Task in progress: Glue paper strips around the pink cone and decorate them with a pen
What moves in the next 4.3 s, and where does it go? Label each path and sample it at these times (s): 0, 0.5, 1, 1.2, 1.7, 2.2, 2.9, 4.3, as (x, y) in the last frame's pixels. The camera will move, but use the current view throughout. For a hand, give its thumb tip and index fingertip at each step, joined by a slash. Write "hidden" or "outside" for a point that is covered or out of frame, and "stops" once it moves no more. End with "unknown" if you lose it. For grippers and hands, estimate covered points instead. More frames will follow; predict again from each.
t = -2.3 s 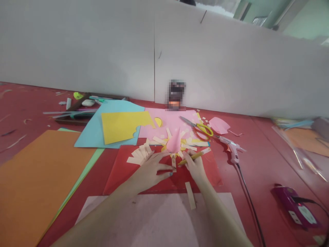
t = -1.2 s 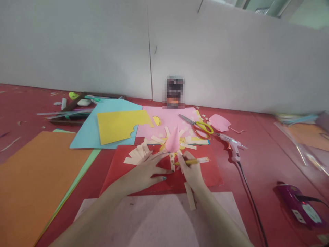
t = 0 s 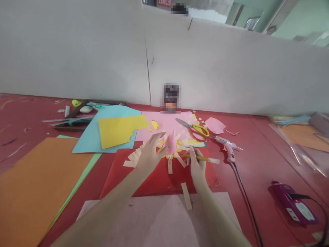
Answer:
pink paper cone with beige strips: (171, 145) (154, 116) (172, 140) (170, 144) (166, 143) stops
yellow pen: (202, 158) (219, 159) (226, 165) (220, 163) (209, 159) (198, 162) (200, 163) (183, 164)
left hand: (135, 148)/(134, 137) (128, 118)/(127, 123) (141, 137)/(139, 131) (139, 142)/(138, 137) (125, 149)/(126, 143) (124, 162)/(129, 160) (128, 163)/(133, 161) (132, 176)/(137, 166)
right hand: (159, 151)/(156, 158) (178, 148)/(172, 153) (186, 152)/(179, 159) (180, 152)/(174, 159) (170, 150)/(166, 157) (160, 152)/(157, 154) (162, 154)/(156, 158) (141, 162)/(146, 172)

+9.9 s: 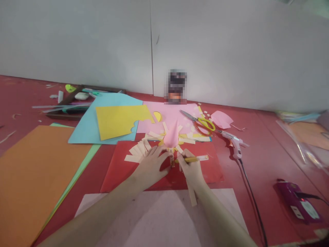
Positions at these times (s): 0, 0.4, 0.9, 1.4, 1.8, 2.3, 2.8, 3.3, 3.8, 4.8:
yellow pen: (191, 160) (191, 159) (191, 160) (191, 159) (191, 159) (194, 158) (208, 156) (223, 157) (230, 157) (219, 155)
left hand: (135, 169)/(140, 160) (134, 169)/(140, 160) (134, 169)/(141, 160) (134, 169)/(140, 160) (134, 169)/(141, 160) (133, 169)/(141, 161) (133, 154)/(135, 153) (143, 128)/(142, 124) (144, 132)/(146, 128) (130, 142)/(131, 138)
right hand: (146, 156)/(151, 166) (146, 156)/(151, 166) (146, 156)/(151, 166) (147, 156)/(152, 166) (147, 157)/(153, 166) (149, 154)/(152, 164) (161, 148)/(162, 158) (175, 143)/(175, 153) (183, 143)/(183, 153) (173, 144)/(173, 154)

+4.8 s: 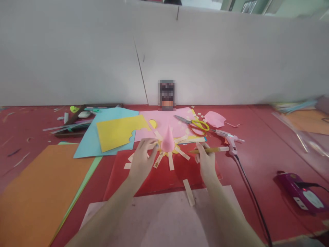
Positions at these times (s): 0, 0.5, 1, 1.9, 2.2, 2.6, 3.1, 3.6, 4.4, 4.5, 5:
yellow pen: (209, 150) (195, 154) (184, 153) (183, 153) (183, 153) (183, 153) (187, 151) (185, 154) (190, 159) (190, 158) (188, 159)
left hand: (124, 147)/(126, 144) (136, 176)/(142, 170) (134, 182)/(143, 173) (136, 180)/(144, 172) (136, 180)/(144, 172) (137, 180)/(144, 172) (135, 180)/(143, 173) (133, 182)/(142, 178) (139, 197)/(144, 182) (140, 197)/(145, 182) (146, 194)/(146, 182)
right hand: (166, 145)/(168, 154) (150, 152)/(154, 159) (143, 153)/(148, 158) (143, 154)/(148, 159) (143, 154)/(148, 160) (144, 154)/(148, 160) (148, 151)/(152, 159) (144, 155)/(149, 162) (148, 157)/(149, 165) (148, 157)/(150, 166) (147, 157)/(145, 157)

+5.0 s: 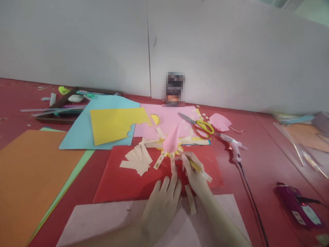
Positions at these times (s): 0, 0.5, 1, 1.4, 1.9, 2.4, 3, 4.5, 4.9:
right hand: (151, 159)/(148, 159) (149, 160)/(145, 158) (149, 160)/(145, 158) (149, 160)/(145, 160) (150, 160)/(146, 155) (149, 161)/(154, 170) stops

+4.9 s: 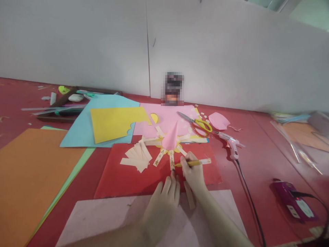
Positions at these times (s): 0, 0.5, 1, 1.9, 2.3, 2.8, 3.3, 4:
yellow pen: (193, 163) (191, 163) (193, 162) (192, 163) (193, 163) (193, 163) (208, 159) (221, 157)
left hand: (141, 198)/(145, 184) (141, 198)/(145, 185) (141, 197)/(145, 184) (140, 198)/(145, 184) (141, 198)/(145, 184) (141, 197)/(145, 184) (144, 186)/(146, 182) (145, 125)/(142, 125)
right hand: (150, 159)/(155, 168) (146, 159)/(151, 168) (149, 158)/(153, 167) (148, 159)/(153, 168) (149, 158)/(154, 167) (149, 159)/(155, 168) (164, 151)/(166, 161) (176, 147)/(178, 157)

